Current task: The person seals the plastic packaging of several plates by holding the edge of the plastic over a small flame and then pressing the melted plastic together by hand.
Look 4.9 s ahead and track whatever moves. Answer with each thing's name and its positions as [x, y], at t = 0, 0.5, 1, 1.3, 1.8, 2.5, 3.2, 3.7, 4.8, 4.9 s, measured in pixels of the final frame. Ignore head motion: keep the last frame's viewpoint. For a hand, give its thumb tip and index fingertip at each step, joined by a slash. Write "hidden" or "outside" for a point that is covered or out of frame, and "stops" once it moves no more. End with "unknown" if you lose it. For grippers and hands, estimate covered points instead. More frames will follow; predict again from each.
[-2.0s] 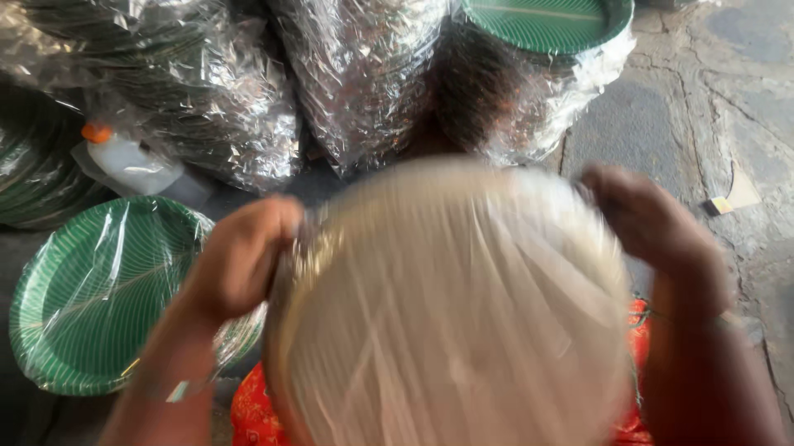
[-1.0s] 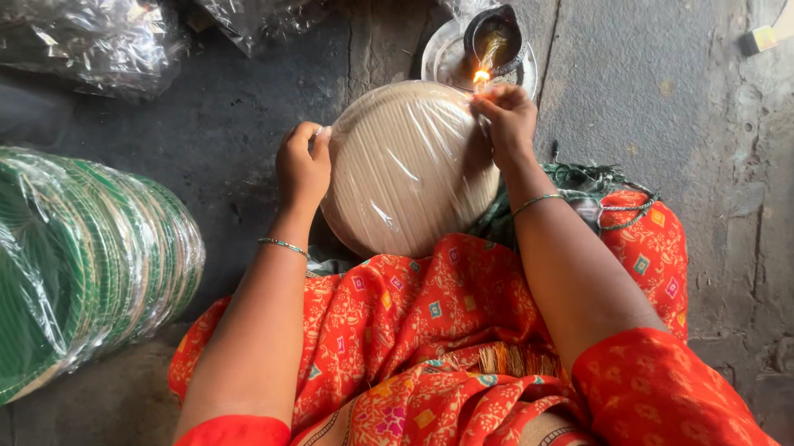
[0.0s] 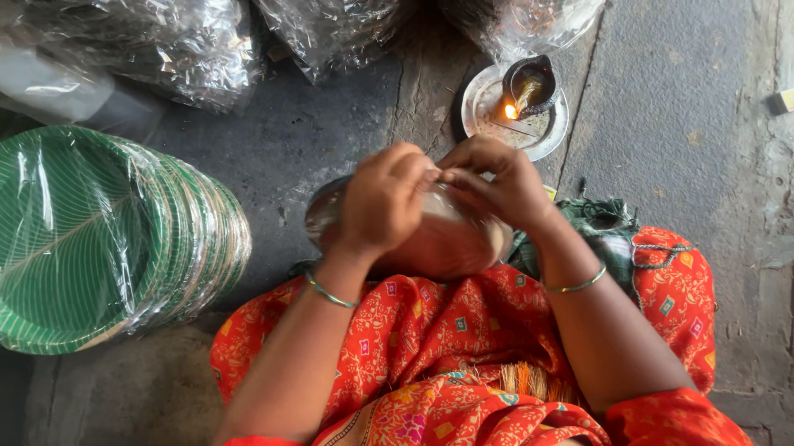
plastic-wrapped pack of green paper plates: [416, 229] [436, 200] [454, 183] [435, 177] [383, 189] outside [30, 252] stops
plastic-wrapped pack of green paper plates: hidden hidden hidden hidden hidden hidden hidden hidden [430, 361] [378, 329]
left hand: [427, 169]/[422, 167] [361, 135]/[353, 141] [403, 188]/[370, 166] [384, 164]/[350, 150] [352, 215]/[307, 172] [66, 323]/outside outside/[3, 266] [416, 129]/[413, 99] [359, 251]/[378, 210] [285, 211]/[308, 177]
right hand: [447, 181]/[445, 170] [489, 133]/[490, 133] [521, 124]/[523, 130] [515, 127]/[514, 130] [481, 140]/[449, 154] [126, 170]/[121, 111] outside outside [574, 259]/[558, 217] [531, 216]/[521, 202]

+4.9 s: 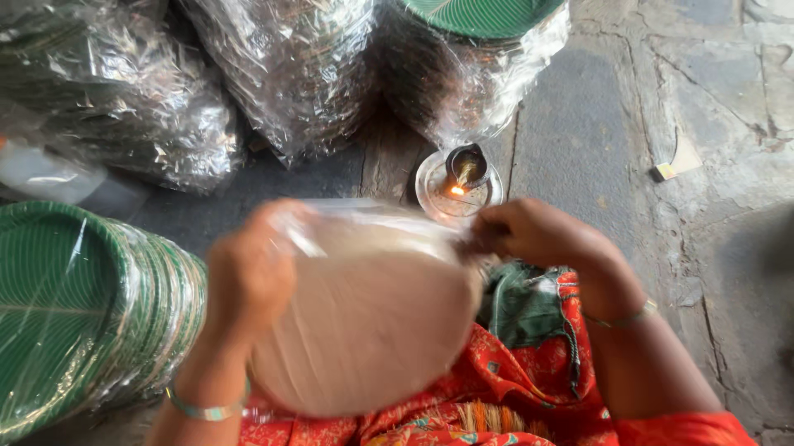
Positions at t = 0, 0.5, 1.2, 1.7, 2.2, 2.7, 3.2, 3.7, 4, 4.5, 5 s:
plastic-wrapped pack of green paper plates: [366, 310] [323, 191] [335, 223] [343, 239] [355, 112] [376, 245] [413, 244] [382, 255] [391, 268] [400, 259] [395, 246]
left hand: [287, 235]/[307, 207] [239, 284]/[246, 285] [293, 288]/[283, 295] [272, 285]/[272, 284] [248, 172]/[253, 179] [319, 190]/[317, 194] [367, 186]/[365, 184] [321, 190]/[322, 193] [338, 215]/[337, 216] [287, 205]/[307, 218] [346, 251]/[324, 237]
right hand: [484, 239]/[475, 230] [410, 269]/[417, 261] [390, 270]/[401, 278] [443, 245]/[439, 243] [414, 174]/[411, 198] [428, 200]/[443, 207] [471, 191]/[485, 190] [436, 222]/[437, 207] [388, 219]/[386, 217] [411, 195]/[415, 193] [459, 193]/[458, 196]

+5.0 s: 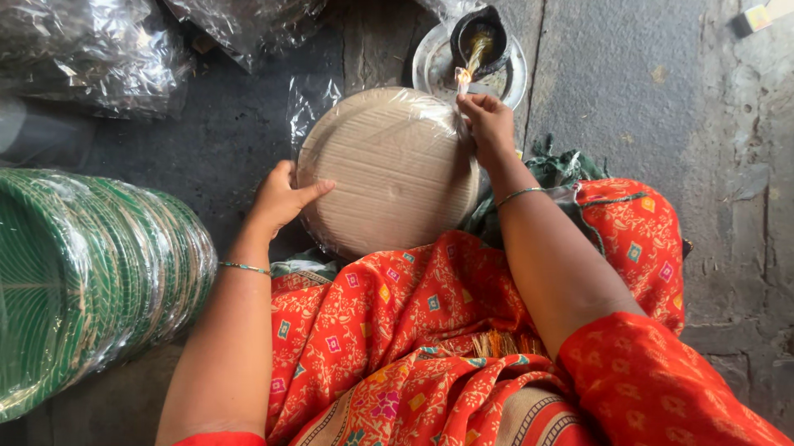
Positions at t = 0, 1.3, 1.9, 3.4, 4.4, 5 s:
plastic-wrapped pack of green paper plates: [390, 173] [342, 152] [341, 235] [401, 167] [328, 204] [401, 163]
left hand: [332, 188]/[308, 172] [284, 224]/[253, 185] [132, 217]/[127, 220] [313, 135]/[309, 140] [294, 119]/[307, 119] [337, 176]/[322, 168]
right hand: [462, 99]/[462, 103] [430, 199]/[432, 195] [525, 90]/[534, 106] [465, 90]/[483, 85] [354, 150]/[362, 141] [465, 88]/[466, 93]

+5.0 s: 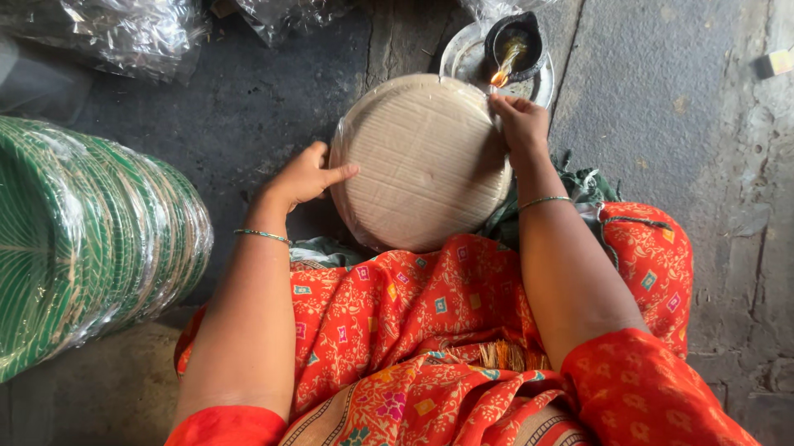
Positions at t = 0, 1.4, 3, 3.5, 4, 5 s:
plastic-wrapped pack of green paper plates: [422, 164] [138, 151] outside outside stops
plastic-wrapped pack of green paper plates: hidden hidden hidden hidden outside [282, 62]
left hand: [356, 169]/[338, 158] [193, 233]/[184, 208] outside [187, 204]/[145, 161] [328, 218]/[277, 143] [167, 167]/[180, 160]
right hand: [493, 97]/[492, 103] [443, 107]/[434, 89] outside unknown

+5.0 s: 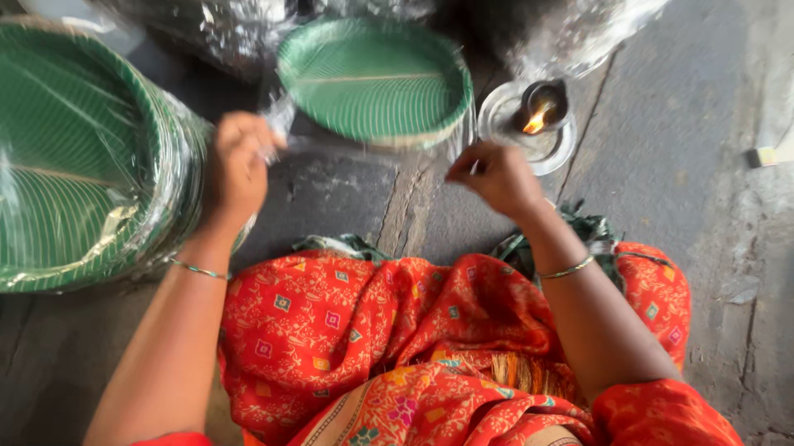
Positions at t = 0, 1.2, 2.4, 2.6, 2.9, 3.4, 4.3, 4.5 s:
plastic-wrapped pack of green paper plates: [375, 82] [392, 145] [430, 183] [447, 190] [458, 189] [435, 186] [438, 196] [461, 183]
left hand: [262, 152]/[275, 148] [329, 189]/[328, 189] [381, 104]/[381, 102] [411, 108]/[410, 104] [424, 108]/[423, 104] [384, 102]/[385, 101] [352, 128]/[359, 127] [384, 177]/[383, 185]
right hand: [456, 179]/[457, 172] [461, 182]/[455, 187] [500, 139]/[509, 150] [519, 144]/[522, 138] [531, 142]/[548, 140] [500, 158]/[504, 141] [453, 128]/[457, 122] [534, 121]/[529, 125]

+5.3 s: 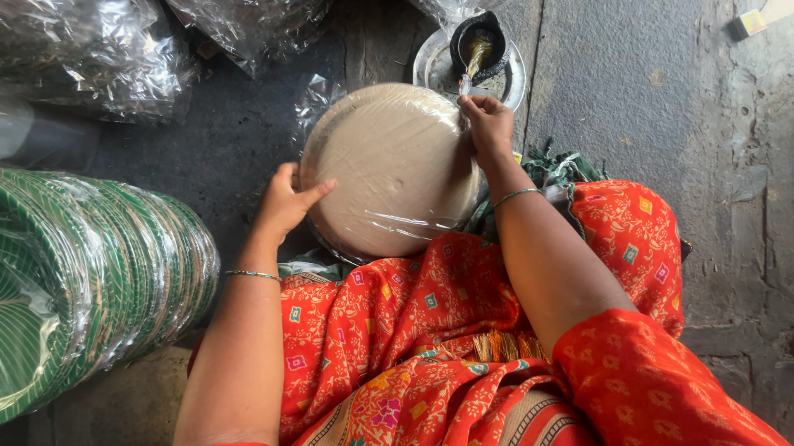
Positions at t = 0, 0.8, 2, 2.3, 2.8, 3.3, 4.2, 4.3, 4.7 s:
plastic-wrapped pack of green paper plates: [391, 171] [299, 149] [353, 218] [315, 141] [388, 184] [392, 176] [372, 200] [392, 178] [408, 172]
left hand: [331, 184]/[304, 168] [316, 229]/[292, 205] [81, 145]/[88, 149] [192, 132]/[197, 135] [300, 149]/[301, 155] [296, 143]/[297, 146] [294, 129]/[303, 131] [283, 129]/[299, 137] [351, 186]/[326, 174]
right hand: [459, 97]/[460, 101] [424, 107]/[408, 113] [430, 107]/[422, 108] [429, 108]/[425, 123] [452, 113]/[451, 108] [455, 104]/[470, 97] [398, 150]/[396, 140] [446, 104]/[445, 102] [471, 95]/[470, 100]

